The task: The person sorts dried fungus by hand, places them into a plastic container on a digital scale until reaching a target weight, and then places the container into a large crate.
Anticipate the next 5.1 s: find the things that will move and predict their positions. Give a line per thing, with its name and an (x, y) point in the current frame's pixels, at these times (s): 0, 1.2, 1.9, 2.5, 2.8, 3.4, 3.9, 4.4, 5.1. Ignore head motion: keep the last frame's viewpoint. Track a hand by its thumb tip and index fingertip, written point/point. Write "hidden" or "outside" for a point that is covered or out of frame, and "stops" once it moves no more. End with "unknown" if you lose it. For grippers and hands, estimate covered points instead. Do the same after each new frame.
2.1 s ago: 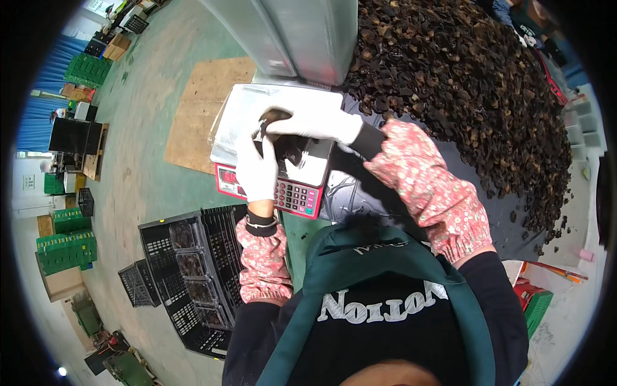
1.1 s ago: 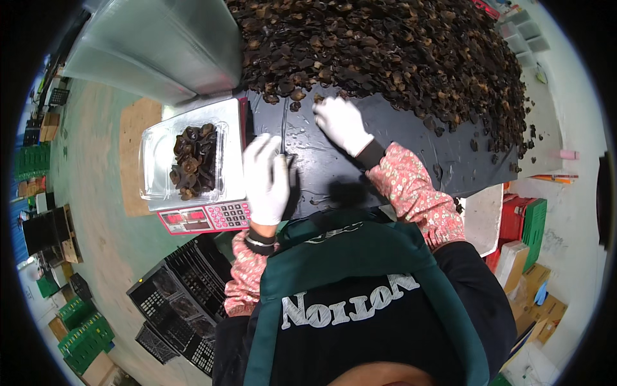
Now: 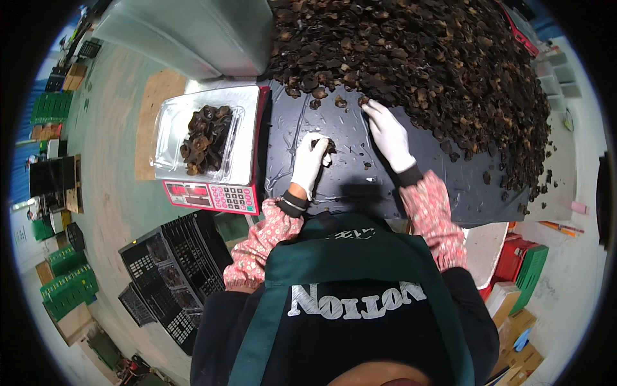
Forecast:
small dried fungus piece: (363, 100) hidden (320, 126) hidden hidden hidden hidden hidden hidden
dark dried fungus piece: (329, 147) hidden (316, 146) hidden hidden hidden hidden hidden hidden
light brown dried fungus piece: hidden hidden hidden hidden hidden hidden hidden (206, 148) (261, 144)
left hand: (326, 140)/(326, 140) (315, 145)/(316, 142) (317, 144)/(318, 137) (319, 141)/(322, 140) (312, 135)/(316, 133) (313, 138)/(296, 127) (206, 148)/(194, 138) (211, 150)/(205, 145) (253, 156)/(263, 151)
right hand: (371, 119)/(366, 107) (320, 150)/(310, 145) (325, 124)/(317, 121) (218, 111)/(211, 100) (319, 136)/(315, 124) (316, 144)/(308, 139) (346, 107)/(345, 91) (350, 120)/(343, 119) (292, 155)/(282, 130)

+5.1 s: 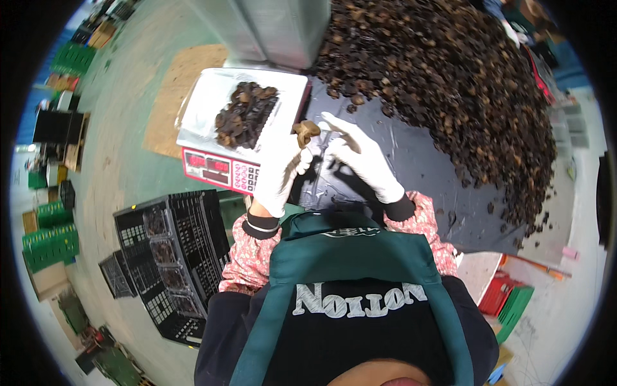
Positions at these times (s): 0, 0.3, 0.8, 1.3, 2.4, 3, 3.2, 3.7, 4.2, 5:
light brown dried fungus piece: (306, 130) (379, 175) hidden hidden hidden hidden hidden hidden hidden hidden
round brown dried fungus piece: hidden hidden hidden (358, 99) (382, 127) (378, 121) (309, 107) hidden hidden hidden
left hand: (296, 140)/(305, 138) (363, 179)/(369, 186) (348, 181)/(342, 180) (342, 183)/(337, 182) (345, 129)/(345, 120) (361, 122)/(359, 121) (367, 153)/(367, 147) (353, 151)/(354, 145) (388, 194)/(393, 186) (249, 150)/(215, 148)
right hand: (334, 148)/(326, 123) (381, 174)/(377, 164) (458, 238)/(460, 232) (351, 106)/(365, 96) (387, 131)/(378, 128) (381, 124)/(374, 122) (318, 110)/(312, 101) (356, 122)/(344, 128) (438, 220)/(432, 218) (352, 117)/(348, 111)

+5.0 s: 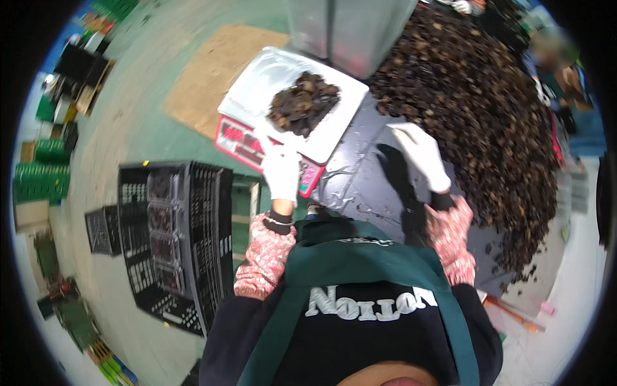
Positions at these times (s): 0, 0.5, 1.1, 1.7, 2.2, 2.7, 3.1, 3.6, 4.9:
clear plastic clamshell container with fungus: (301, 103) (291, 114) (299, 111) stops
flat brown dried fungus piece: hidden (376, 106) (399, 147) (415, 153) (390, 143) (367, 155) hidden hidden hidden
black dried fungus piece: hidden hidden (405, 122) (405, 122) (405, 122) (398, 122) (391, 129) (427, 169) hidden
left hand: (292, 139)/(257, 128) (270, 148)/(241, 133) (367, 168)/(372, 159) (398, 144)/(397, 137) (387, 143)/(390, 147) (364, 155)/(359, 155) (264, 118)/(256, 114) (292, 138)/(295, 132) (352, 194)/(356, 192)
right hand: (397, 136)/(394, 128) (382, 109)/(383, 103) (401, 149)/(402, 140) (420, 154)/(420, 143) (403, 155)/(409, 140) (389, 126)/(390, 115) (386, 132)/(384, 124) (426, 172)/(422, 167) (441, 259)/(443, 254)

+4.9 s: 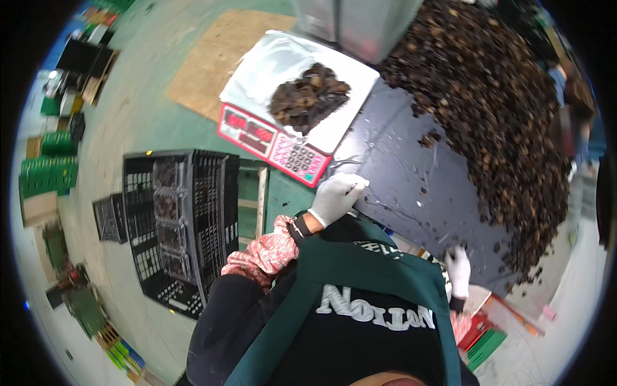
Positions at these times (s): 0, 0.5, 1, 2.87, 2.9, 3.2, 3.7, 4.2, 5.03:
clear plastic clamshell container with fungus: (307, 98) (307, 98) (311, 98) (320, 106) (320, 106) (274, 160) (181, 264) hidden hidden
left hand: (360, 184)/(364, 182) (284, 136)/(259, 123) (287, 131)/(273, 113) (286, 184)/(294, 174) (292, 181)/(300, 170) (266, 167)/(268, 149) (174, 267)/(178, 261) (192, 217)/(198, 231) outside
right hand: (447, 255)/(450, 249) (415, 155)/(413, 146) (317, 23)/(310, 35) (374, 69)/(371, 62) (366, 64)/(365, 55) (296, 133)/(299, 120) (307, 197)/(302, 189) (335, 184)/(335, 178) (421, 199)/(414, 196)

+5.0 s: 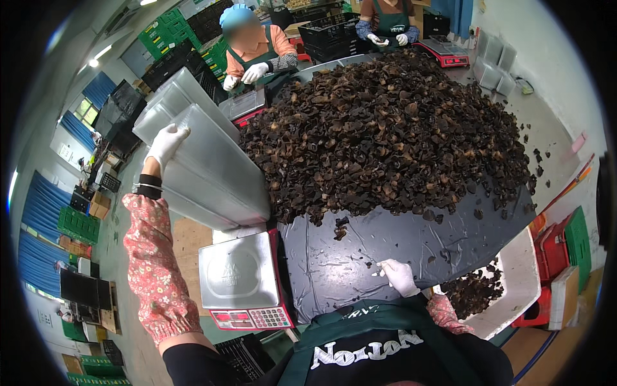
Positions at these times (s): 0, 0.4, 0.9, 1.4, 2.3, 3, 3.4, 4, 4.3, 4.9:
clear plastic clamshell container: (174, 145) (184, 144) (122, 132) (233, 264) (237, 273) stops
dark dried fungus piece: hidden hidden hidden hidden hidden (327, 260) (325, 258) (322, 254) (310, 269) (307, 268)
curled brown dried fungus piece: hidden hidden hidden hidden (343, 223) (342, 232) (353, 236) (366, 234) (328, 241) (233, 254)
left hand: (187, 127)/(178, 132) (196, 125)/(193, 133) (120, 144)/(125, 148) (231, 274)/(227, 275) (338, 256)/(337, 260) (320, 250)/(332, 246) (312, 251)/(328, 246) (317, 255)/(324, 245) (302, 270)/(314, 261) (309, 270)/(325, 269)
right hand: (382, 264)/(379, 266) (387, 262)/(384, 262) (384, 263)/(380, 263) (384, 267)/(381, 265) (344, 224)/(341, 216) (345, 236)/(342, 224) (351, 237)/(347, 238) (362, 236)/(362, 232) (304, 243)/(299, 242) (304, 255)/(302, 251)

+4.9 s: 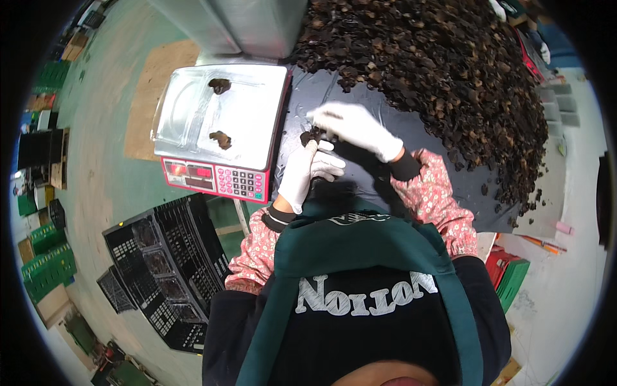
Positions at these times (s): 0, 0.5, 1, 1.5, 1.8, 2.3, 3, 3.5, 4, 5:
dark dried fungus piece: (310, 137) (392, 162) hidden hidden hidden hidden hidden hidden hidden hidden
brown dried fungus piece: hidden hidden hidden hidden hidden (368, 81) (346, 104) (315, 102) (329, 103) (352, 142)
left hand: (312, 141)/(329, 148) (298, 132)/(309, 135) (234, 104)/(221, 83) (221, 103)/(218, 89) (335, 103)/(335, 94) (341, 87)/(337, 68) (337, 103)/(339, 103) (307, 101)/(296, 90) (328, 108)/(322, 88) (352, 148)/(350, 134)
right hand: (318, 119)/(312, 113) (402, 153)/(397, 154) (462, 227)/(468, 229) (391, 94)/(390, 85) (365, 77)/(371, 61) (366, 84)/(367, 73) (365, 73)/(364, 64) (309, 71)/(307, 56) (357, 112)/(354, 96) (359, 148)/(359, 132)

